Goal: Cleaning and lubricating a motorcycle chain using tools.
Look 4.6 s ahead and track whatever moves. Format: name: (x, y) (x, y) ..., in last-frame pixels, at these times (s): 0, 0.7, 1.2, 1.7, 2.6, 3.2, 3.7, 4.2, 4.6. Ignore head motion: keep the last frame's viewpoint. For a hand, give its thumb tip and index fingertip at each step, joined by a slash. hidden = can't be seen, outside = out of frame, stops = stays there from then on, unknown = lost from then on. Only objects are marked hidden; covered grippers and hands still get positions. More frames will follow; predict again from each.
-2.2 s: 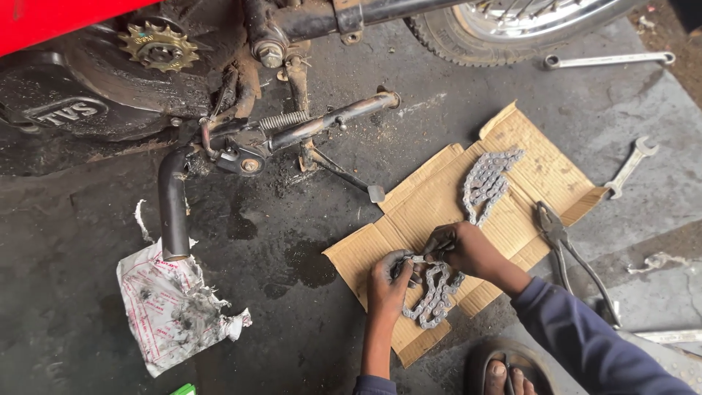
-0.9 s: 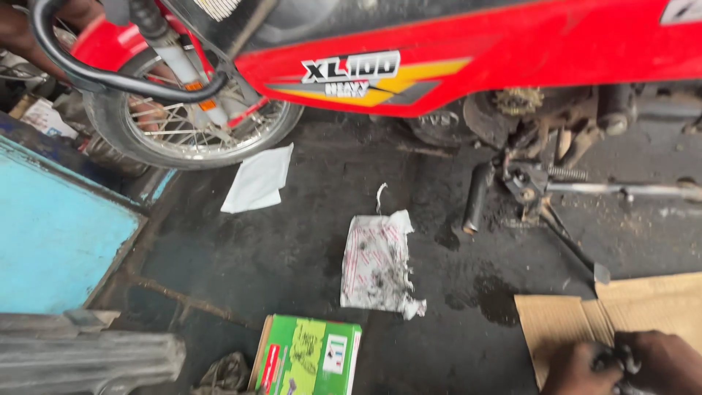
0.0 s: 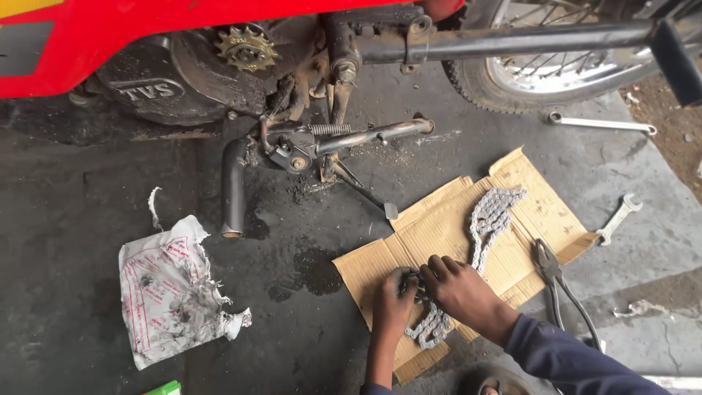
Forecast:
silver roller chain: (474, 263) (471, 264) (463, 276) (471, 264) (483, 262) (470, 262) (474, 260) (474, 248) (496, 244)
small metal master link clip: hidden hidden (447, 251) (427, 251) stops
left hand: (417, 281)/(416, 275) (417, 280)/(415, 275) (417, 281)/(416, 280) (419, 281)/(417, 279) (420, 282)/(418, 275) (421, 283)/(416, 273) (408, 287)/(406, 281) (456, 311)/(427, 280) (462, 304)/(439, 280)
right hand: (435, 286)/(427, 268) (428, 288)/(429, 276) (442, 257)/(433, 248) (440, 294)/(435, 271) (443, 290)/(442, 266) (431, 288)/(426, 274) (452, 287)/(443, 263) (477, 277)/(464, 261) (478, 276)/(474, 268)

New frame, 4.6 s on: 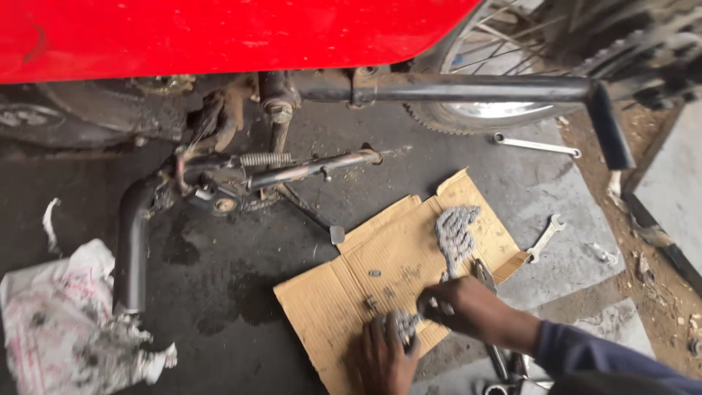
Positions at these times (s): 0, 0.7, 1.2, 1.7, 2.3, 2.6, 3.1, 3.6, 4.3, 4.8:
silver roller chain: (445, 274) (469, 244) (482, 185) (469, 168) (518, 193) (567, 186) (543, 204) (588, 174) (582, 170) (568, 167)
left hand: (411, 332)/(388, 310) (441, 276)/(429, 260) (447, 207)/(439, 189) (425, 197)/(418, 174) (439, 194)/(436, 172) (436, 200)/(436, 177) (430, 201)/(419, 181) (469, 220)/(460, 207) (592, 82)/(588, 68) (570, 107)/(568, 95)
right hand: (426, 313)/(422, 303) (473, 224)/(459, 207) (486, 174)/(483, 159) (457, 167)/(462, 152) (607, 169)/(608, 169) outside outside outside outside outside

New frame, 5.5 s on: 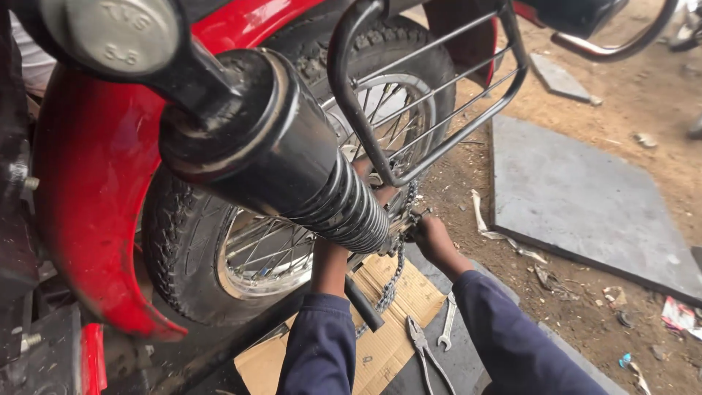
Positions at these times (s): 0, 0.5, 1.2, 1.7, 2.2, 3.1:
silver roller chain: (397, 272) (401, 270) (382, 275) (367, 290) (390, 261) (384, 249)
left hand: (353, 258)/(347, 239) (390, 215)/(382, 189) (345, 218)/(349, 208) (342, 226)/(334, 210) (324, 244)/(321, 221) (287, 247)/(283, 222)
right hand: (411, 229)/(412, 226) (423, 226)/(418, 201) (442, 182)/(433, 157) (416, 172)/(412, 163) (423, 160)/(415, 157) (429, 185)/(418, 180)

